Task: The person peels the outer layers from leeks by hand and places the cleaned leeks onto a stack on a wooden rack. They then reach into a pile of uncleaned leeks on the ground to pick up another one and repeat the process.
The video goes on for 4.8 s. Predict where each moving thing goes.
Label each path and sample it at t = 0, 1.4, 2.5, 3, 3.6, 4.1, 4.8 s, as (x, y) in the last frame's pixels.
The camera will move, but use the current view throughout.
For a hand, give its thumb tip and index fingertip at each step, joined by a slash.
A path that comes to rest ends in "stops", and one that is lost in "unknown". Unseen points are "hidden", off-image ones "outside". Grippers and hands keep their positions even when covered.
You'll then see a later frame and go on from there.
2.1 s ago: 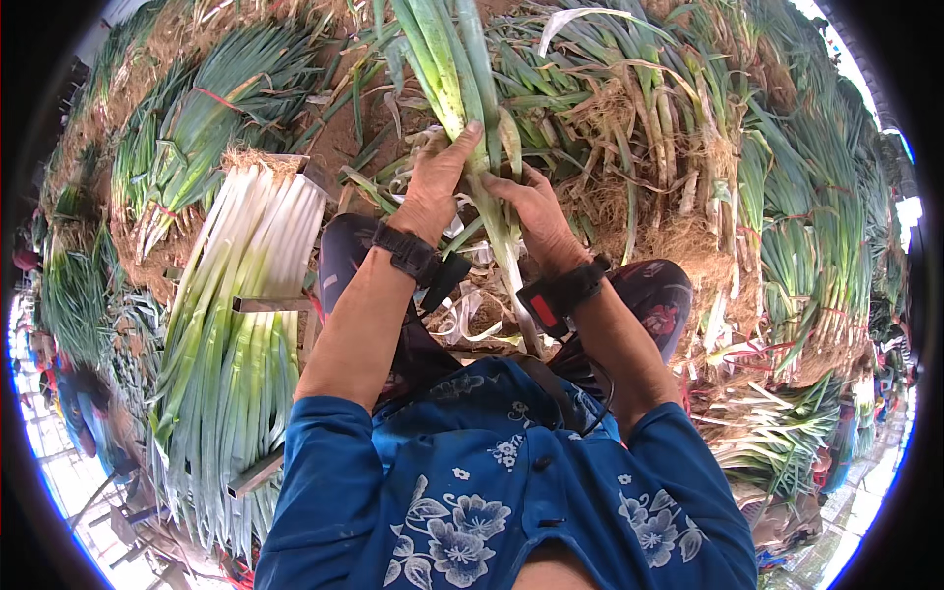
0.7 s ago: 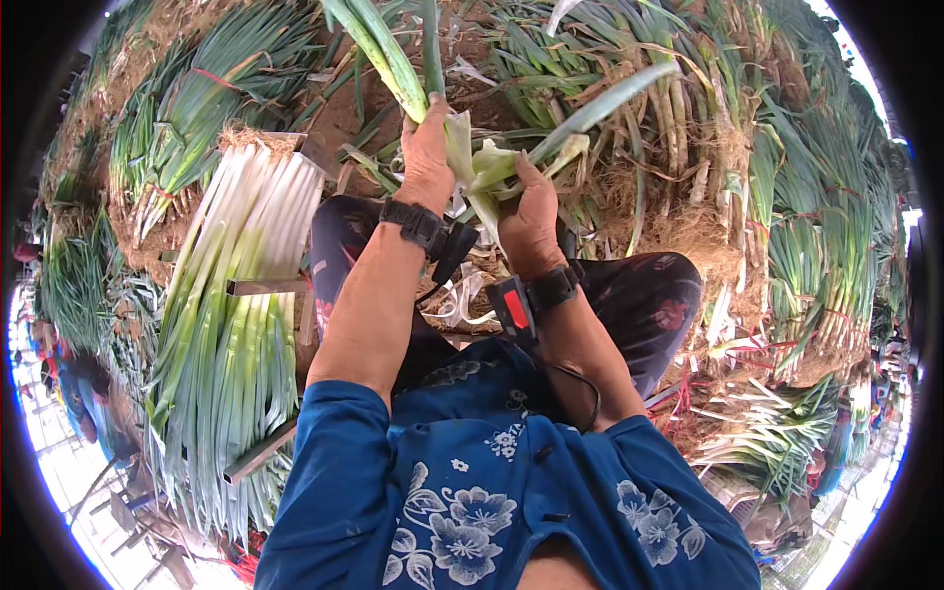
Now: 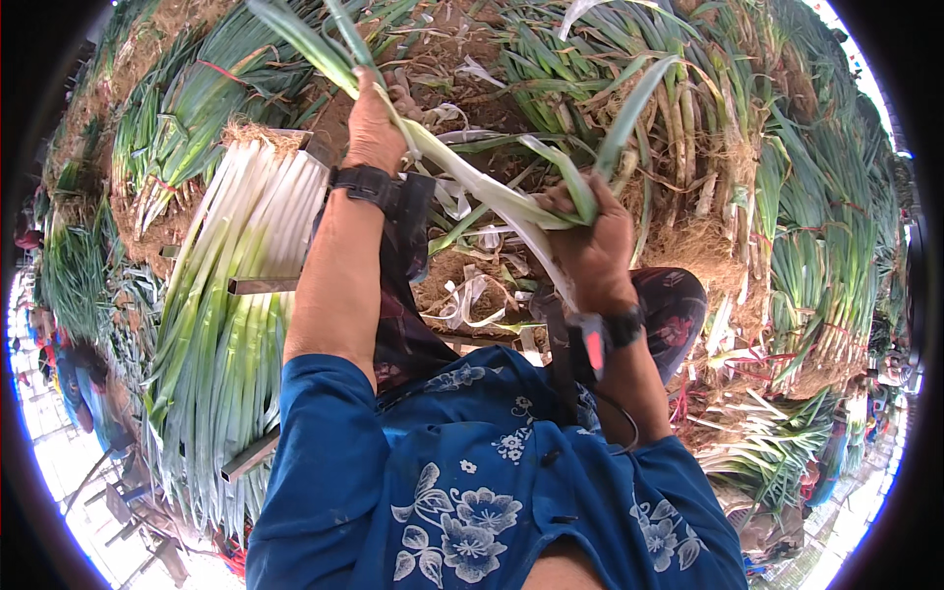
leek with long white stalk: (413, 133) (450, 143) (424, 160) (413, 154) (441, 148) (450, 155) (443, 159)
left hand: (356, 63)/(385, 79) (432, 98)/(456, 107) (362, 85)/(393, 89) (351, 89)/(365, 95) (391, 90)/(407, 90) (433, 107)/(427, 102) (429, 107)/(420, 109)
right hand: (599, 173)/(580, 179) (459, 126)/(456, 128) (522, 189)/(521, 166) (537, 251)/(522, 239) (555, 198)/(560, 168) (484, 225)/(500, 212) (492, 240)/(501, 228)

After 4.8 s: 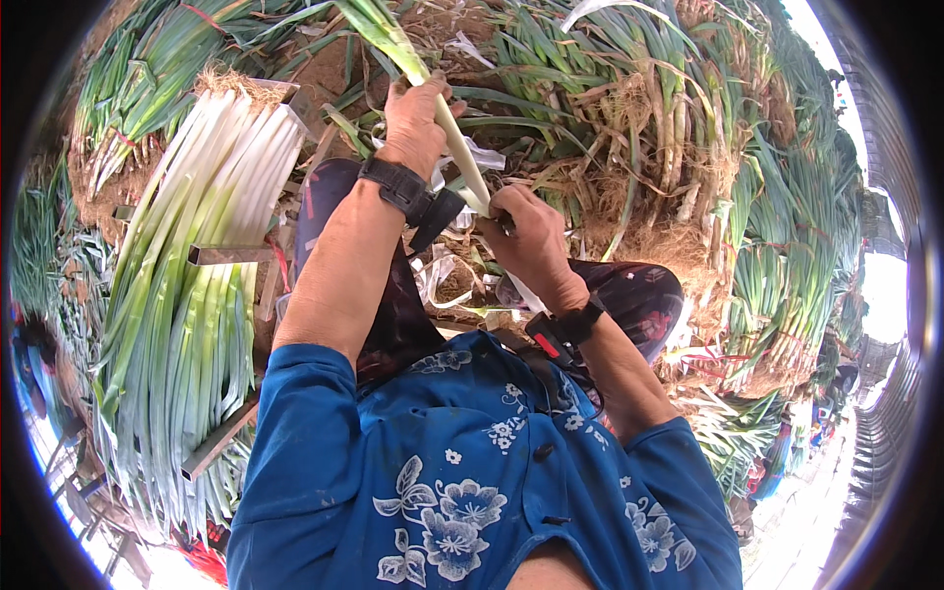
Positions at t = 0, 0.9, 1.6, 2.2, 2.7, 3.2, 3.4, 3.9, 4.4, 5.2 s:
leek with long white stalk: (450, 130) (427, 121) (463, 142) (459, 152) (428, 129) (465, 124) (483, 95) (463, 112) (480, 130) (490, 145)
left hand: (441, 74)/(428, 75) (384, 42)/(389, 48) (452, 63)/(463, 71) (431, 57)/(457, 60) (384, 50)/(399, 58) (455, 62)/(474, 85) (512, 124)/(519, 143) (445, 60)/(466, 72) (483, 101)/(485, 104) (500, 117)/(498, 115)
right hand: (491, 221)/(503, 210) (674, 195)/(671, 186) (496, 227)/(480, 217) (566, 224)/(561, 218) (718, 252)/(722, 227) (499, 247)/(496, 249) (507, 216)/(502, 220) (502, 225)/(478, 219) (500, 188)/(504, 172) (507, 205)/(504, 200)

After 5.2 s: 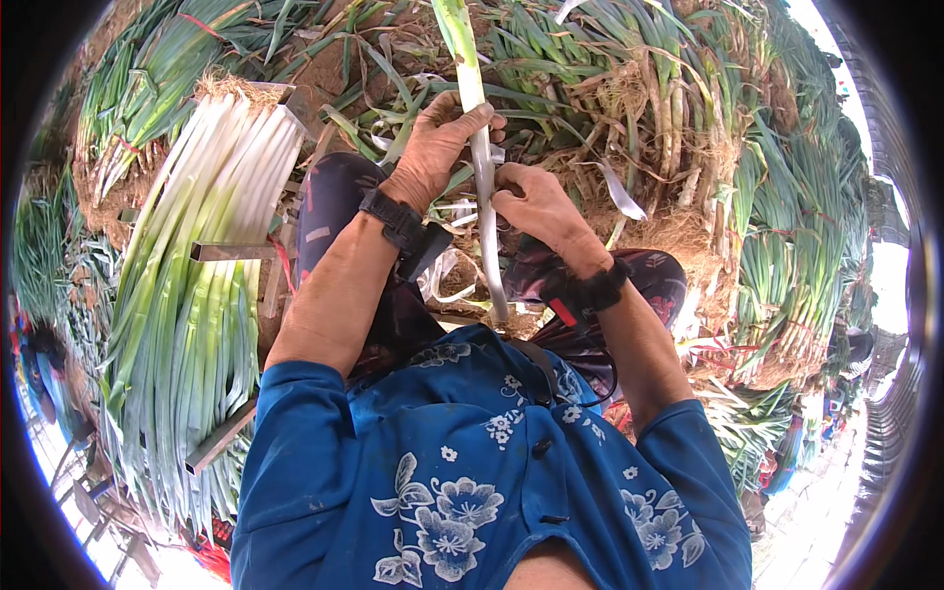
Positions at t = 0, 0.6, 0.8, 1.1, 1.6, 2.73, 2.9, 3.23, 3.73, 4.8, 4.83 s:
leek with long white stalk: (479, 136) (481, 136) (467, 126) (444, 124) (453, 136) (459, 142) (459, 144) (458, 146) (457, 148) (450, 135) (450, 135)
left hand: (487, 107)/(486, 105) (479, 100)/(486, 101) (454, 79)/(465, 83) (423, 67)/(429, 73) (452, 77)/(438, 83) (450, 93)/(445, 94) (457, 92)/(441, 94) (458, 95)/(439, 98) (454, 94)/(444, 96) (428, 80)/(434, 83) (431, 81)/(434, 83)
right hand: (499, 194)/(498, 190) (507, 190)/(503, 189) (529, 185)/(518, 178) (622, 211)/(610, 196) (491, 215)/(497, 193) (482, 224)/(484, 219) (481, 222)/(482, 216) (477, 224)/(477, 220) (489, 233)/(494, 223) (476, 193)/(482, 175) (473, 194)/(481, 175)

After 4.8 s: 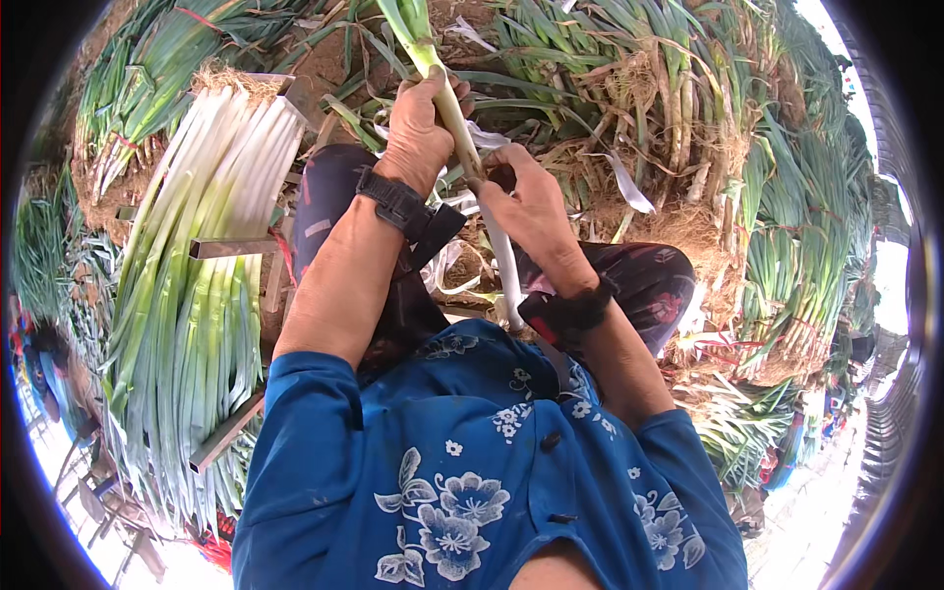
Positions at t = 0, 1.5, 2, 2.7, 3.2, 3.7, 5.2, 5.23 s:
leek with long white stalk: (456, 125) (427, 90) (411, 87) (392, 93) (378, 58) (320, 64) stops
left hand: (436, 69)/(439, 72) (383, 50)/(367, 55) (353, 48)/(349, 51) (384, 71)/(385, 69) (369, 29)/(383, 25) (345, 28)/(348, 46) (351, 46)/(347, 59) (347, 47)/(346, 58)
right hand: (480, 186)/(489, 167) (635, 168)/(631, 174) (755, 240)/(749, 238) (515, 263)/(509, 249) (473, 253)/(458, 236) (514, 223)/(497, 230) (472, 269)/(464, 261) (471, 272)/(457, 259)

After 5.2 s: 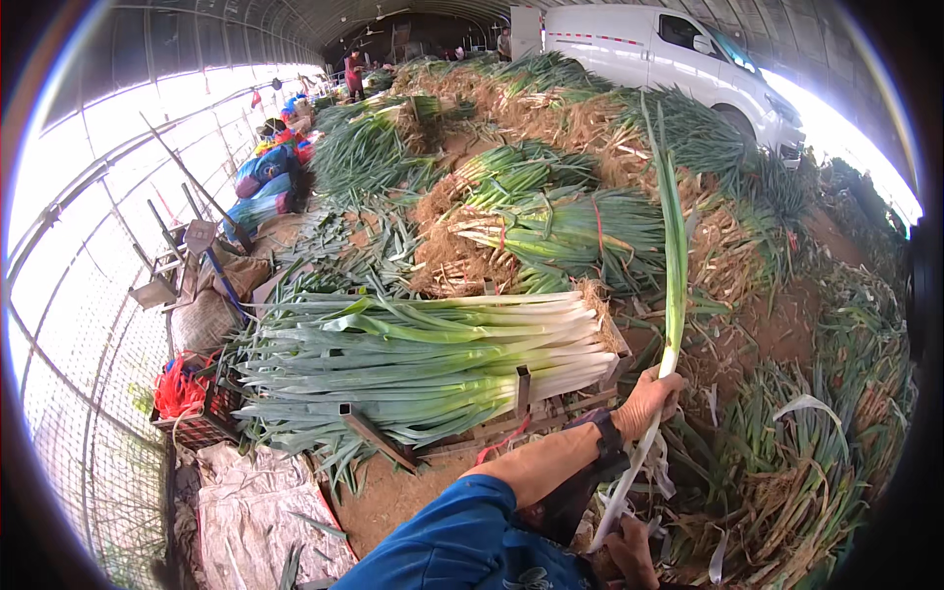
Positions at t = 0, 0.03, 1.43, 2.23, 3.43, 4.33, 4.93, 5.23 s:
leek with long white stalk: (665, 372) (666, 372) (669, 372) (644, 343) (572, 315) (560, 313) (545, 306) (602, 348)
left hand: (684, 381)/(677, 384) (683, 379)/(677, 383) (685, 382)/(690, 382) (664, 334)/(664, 344) (591, 301)/(590, 310) (575, 302)/(574, 308) (570, 298)/(566, 307) (623, 339)/(620, 348)
right hand: (608, 533)/(606, 527) (610, 532)/(608, 521) (667, 454)/(658, 450) (643, 516)/(650, 508) (604, 492)/(612, 485) (600, 489)/(605, 484) (647, 514)/(651, 500) (633, 441)/(642, 426)

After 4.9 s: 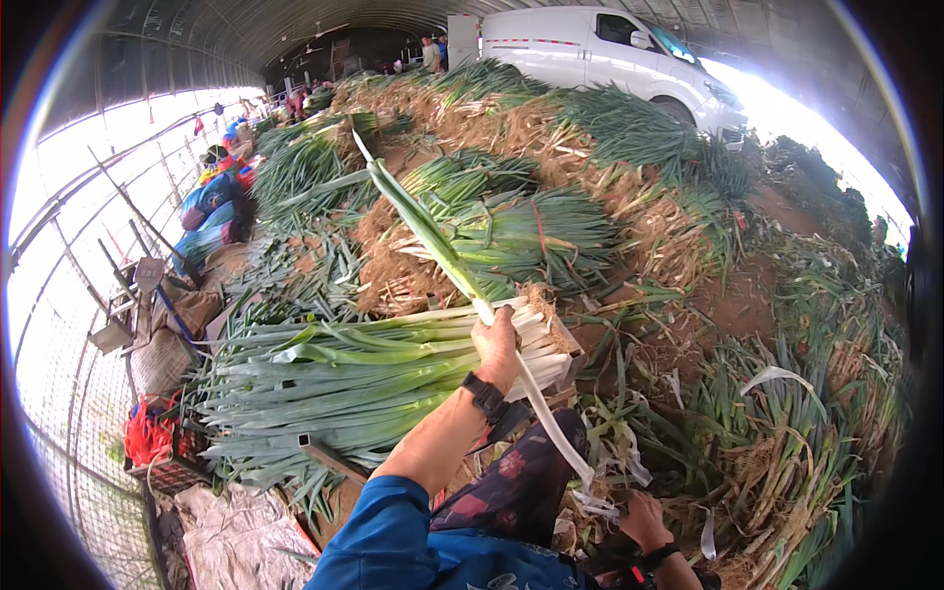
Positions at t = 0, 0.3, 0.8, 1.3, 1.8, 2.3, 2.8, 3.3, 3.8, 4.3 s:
leek with long white stalk: (488, 317) (551, 352) (608, 378) (604, 387) (583, 374) (520, 418) (480, 433) (485, 442) (443, 401) (394, 312)
left hand: (513, 307)/(510, 315) (571, 341)/(569, 350) (635, 396)/(632, 405) (617, 342)/(612, 347) (534, 262)/(545, 270) (331, 237)/(342, 239) (417, 353)/(420, 318) (511, 470)/(520, 457) (434, 406)/(451, 388) (387, 332)/(386, 311)
right hand: (624, 507)/(626, 493) (595, 439)/(603, 424) (604, 454)/(612, 440) (601, 494)/(603, 493) (629, 503)/(637, 498) (640, 524)/(651, 515) (564, 501)/(576, 490) (589, 518)/(602, 503) (646, 498)/(654, 482) (711, 513)/(704, 514)

